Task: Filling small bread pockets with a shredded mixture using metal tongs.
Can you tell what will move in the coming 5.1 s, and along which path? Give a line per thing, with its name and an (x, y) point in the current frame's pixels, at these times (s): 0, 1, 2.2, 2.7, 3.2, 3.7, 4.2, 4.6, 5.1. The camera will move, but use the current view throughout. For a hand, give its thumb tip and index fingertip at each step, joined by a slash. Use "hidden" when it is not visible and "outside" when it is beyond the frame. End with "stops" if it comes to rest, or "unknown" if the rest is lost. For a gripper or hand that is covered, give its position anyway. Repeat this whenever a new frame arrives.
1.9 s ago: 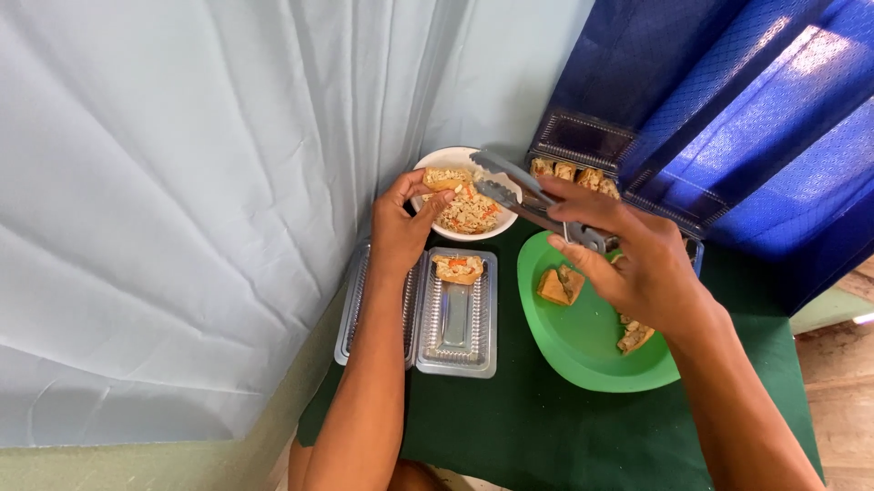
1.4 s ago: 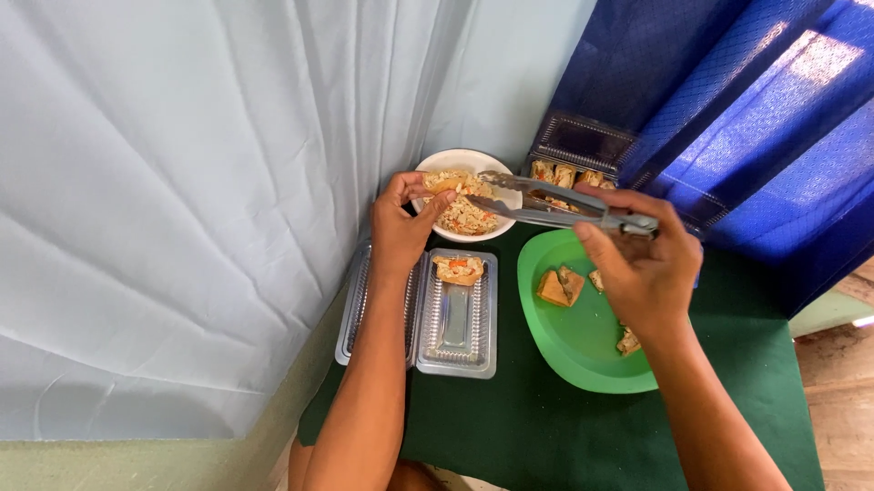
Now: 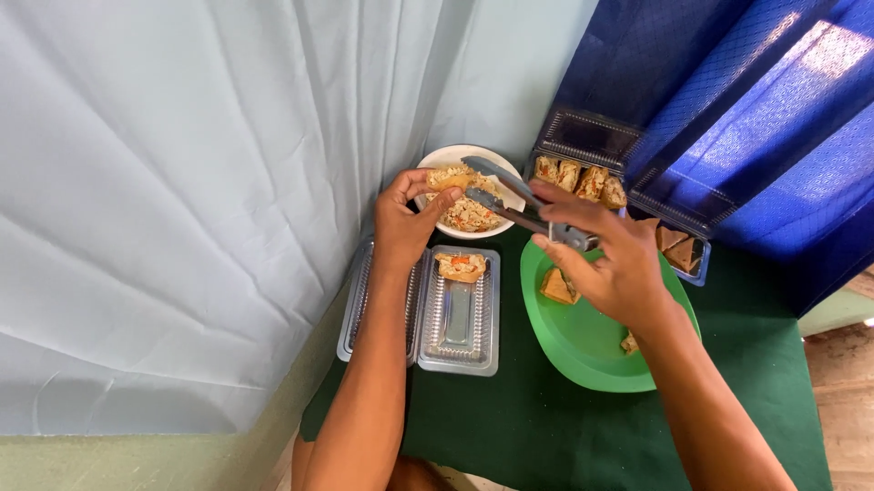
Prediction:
metal tongs: (530, 207) (517, 183) (541, 170) (528, 163) (581, 169) (571, 191) (580, 191) (571, 198) (581, 201)
stuffed bread pocket: (448, 180) (441, 172) (436, 171) (437, 173) (440, 173) (446, 178) (452, 191) (455, 195) (458, 198)
left hand: (460, 192)/(440, 176) (455, 184)/(433, 171) (450, 179)/(428, 167) (452, 180)/(429, 168) (453, 181)/(430, 171) (456, 190)/(434, 172) (463, 204)/(448, 174) (465, 215)/(456, 184) (463, 214)/(456, 186)
right hand: (538, 232)/(545, 206) (534, 180)/(544, 166) (561, 140)/(566, 152) (532, 156)/(544, 139) (588, 165)/(604, 153) (567, 187)/(579, 183) (625, 191)/(634, 186) (615, 193)/(624, 184) (628, 193)/(632, 189)

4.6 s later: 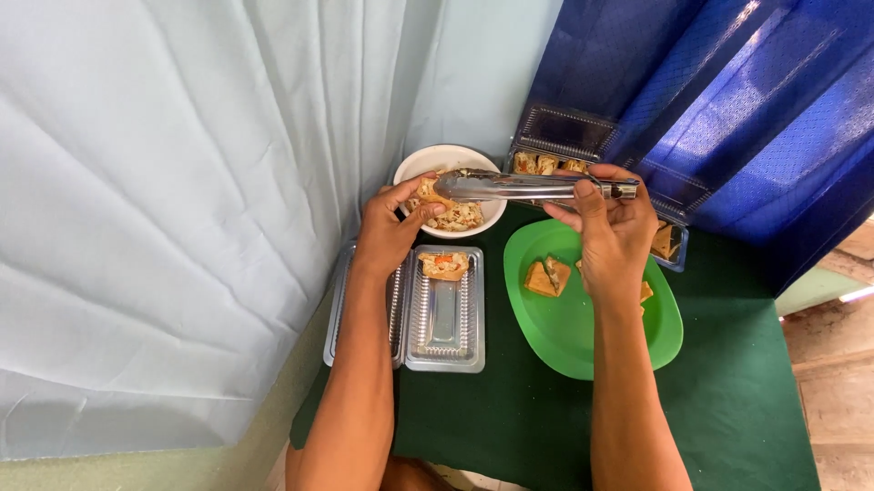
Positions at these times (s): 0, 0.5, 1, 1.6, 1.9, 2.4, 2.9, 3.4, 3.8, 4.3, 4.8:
metal tongs: (535, 187) (547, 189) (538, 190) (535, 192) (549, 185) (539, 196) (465, 191) stops
stuffed bread pocket: (433, 191) (437, 194) (434, 196) (440, 198) (438, 197) (425, 181) (422, 175) stops
left hand: (445, 210)/(434, 179) (442, 210)/(434, 182) (441, 214)/(431, 179) (443, 212)/(433, 179) (438, 208)/(431, 180) (431, 193)/(415, 168) (427, 186)/(411, 163) (417, 182)/(402, 162) (416, 182)/(400, 161) (426, 192)/(410, 165) (425, 187)/(407, 161)
right hand: (588, 180)/(598, 170) (601, 180)/(606, 175) (595, 180)/(600, 177) (579, 181)/(584, 177) (600, 179)/(607, 175) (565, 188)/(584, 180) (490, 221)/(478, 226) (470, 239)/(449, 242) (459, 248)/(447, 250) (460, 187)/(456, 179) (498, 211)/(510, 167)

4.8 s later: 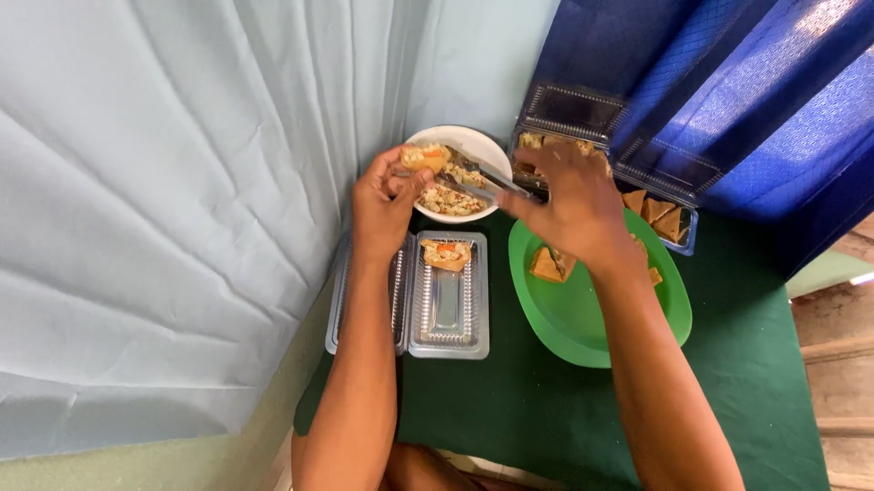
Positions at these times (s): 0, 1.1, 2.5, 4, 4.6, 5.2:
metal tongs: (497, 185) (539, 170) (551, 172) (511, 184) (544, 168) (537, 173)
right hand: (504, 199)/(517, 152) (561, 159)/(553, 172) (569, 165)/(564, 181) (537, 179)/(544, 174) (593, 165)/(593, 159) (579, 168)/(585, 161)

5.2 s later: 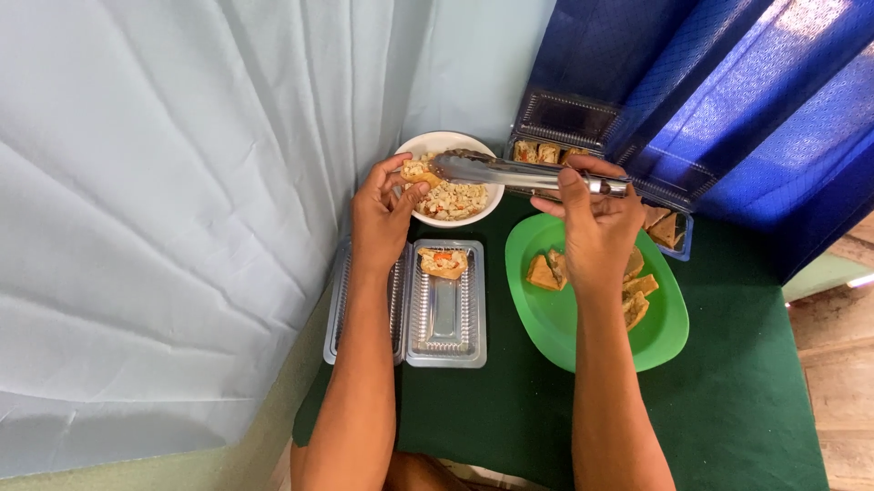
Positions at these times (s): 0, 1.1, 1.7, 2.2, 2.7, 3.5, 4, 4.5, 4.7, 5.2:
right hand: (570, 169)/(577, 162) (582, 168)/(587, 166) (584, 167)/(585, 157) (582, 167)/(615, 183) (576, 163)/(570, 187) (598, 160)/(589, 172) (585, 165)/(577, 171) (576, 165)/(579, 170) (592, 164)/(588, 166) (572, 166)/(580, 166)

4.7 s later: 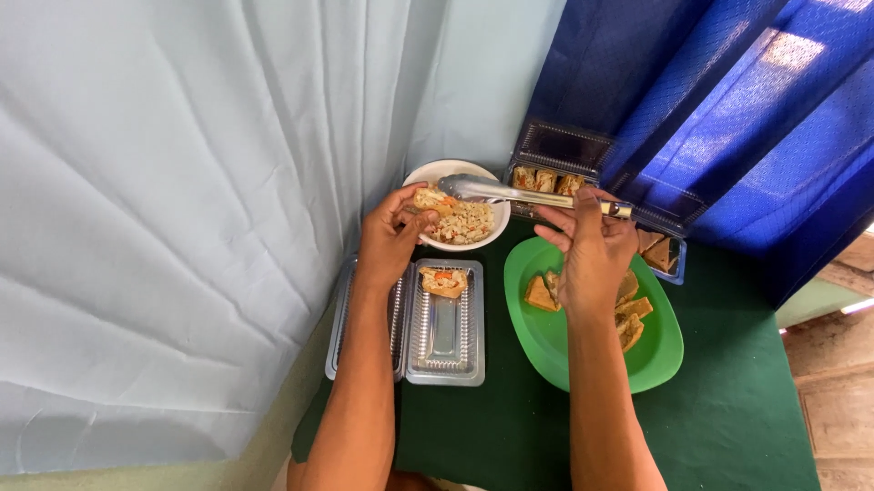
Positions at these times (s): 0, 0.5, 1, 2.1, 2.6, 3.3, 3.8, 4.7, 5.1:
metal tongs: (533, 196) (537, 203) (505, 212) (506, 209) (531, 201) (546, 196) (519, 196) (518, 200) (533, 206)
stuffed bread pocket: (434, 202) (415, 191) (421, 192) (422, 191) (420, 192) (423, 195) stops
left hand: (434, 215)/(423, 187) (419, 200)/(404, 178) (424, 204)/(411, 181) (428, 201)/(410, 182) (427, 202)/(409, 183) (425, 202)/(411, 184) (429, 210)/(418, 183) (437, 216)/(424, 190) (432, 207)/(414, 187)
right hand: (586, 192)/(582, 194) (567, 194)/(575, 194) (517, 210)/(529, 203) (523, 207)/(533, 204) (557, 199)/(564, 196) (589, 195)/(592, 193) (569, 193)/(569, 186) (562, 192)/(563, 194) (552, 201)/(562, 199)

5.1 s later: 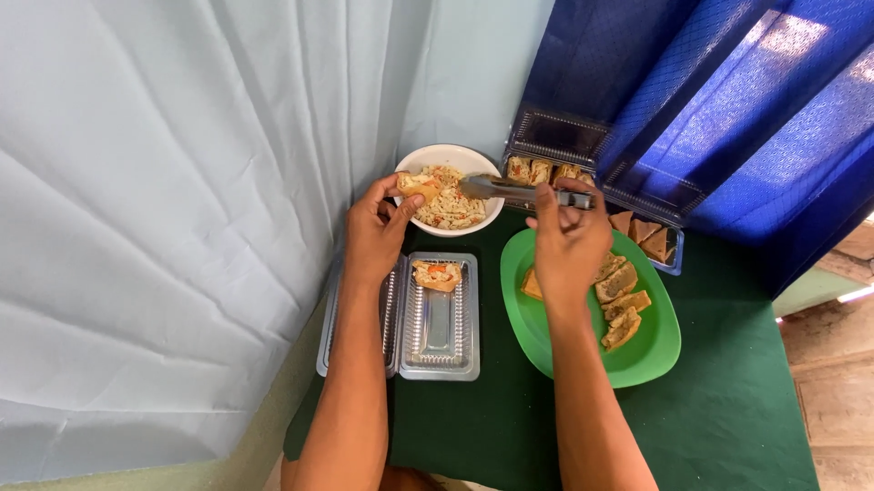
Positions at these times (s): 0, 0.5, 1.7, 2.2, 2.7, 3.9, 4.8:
metal tongs: (526, 192) (520, 194) (523, 181) (519, 187) (521, 185) (495, 192) (512, 194)
left hand: (422, 195)/(403, 175) (421, 195)/(404, 176) (421, 200)/(408, 180) (424, 201)/(414, 180) (418, 203)/(414, 179) (404, 198)/(411, 180) (404, 190)/(399, 173)
right hand: (545, 187)/(556, 185) (544, 187)/(548, 185) (572, 175)/(578, 173) (573, 174)/(571, 178) (577, 173)/(574, 178) (537, 190)/(541, 182) (527, 190)/(540, 189)

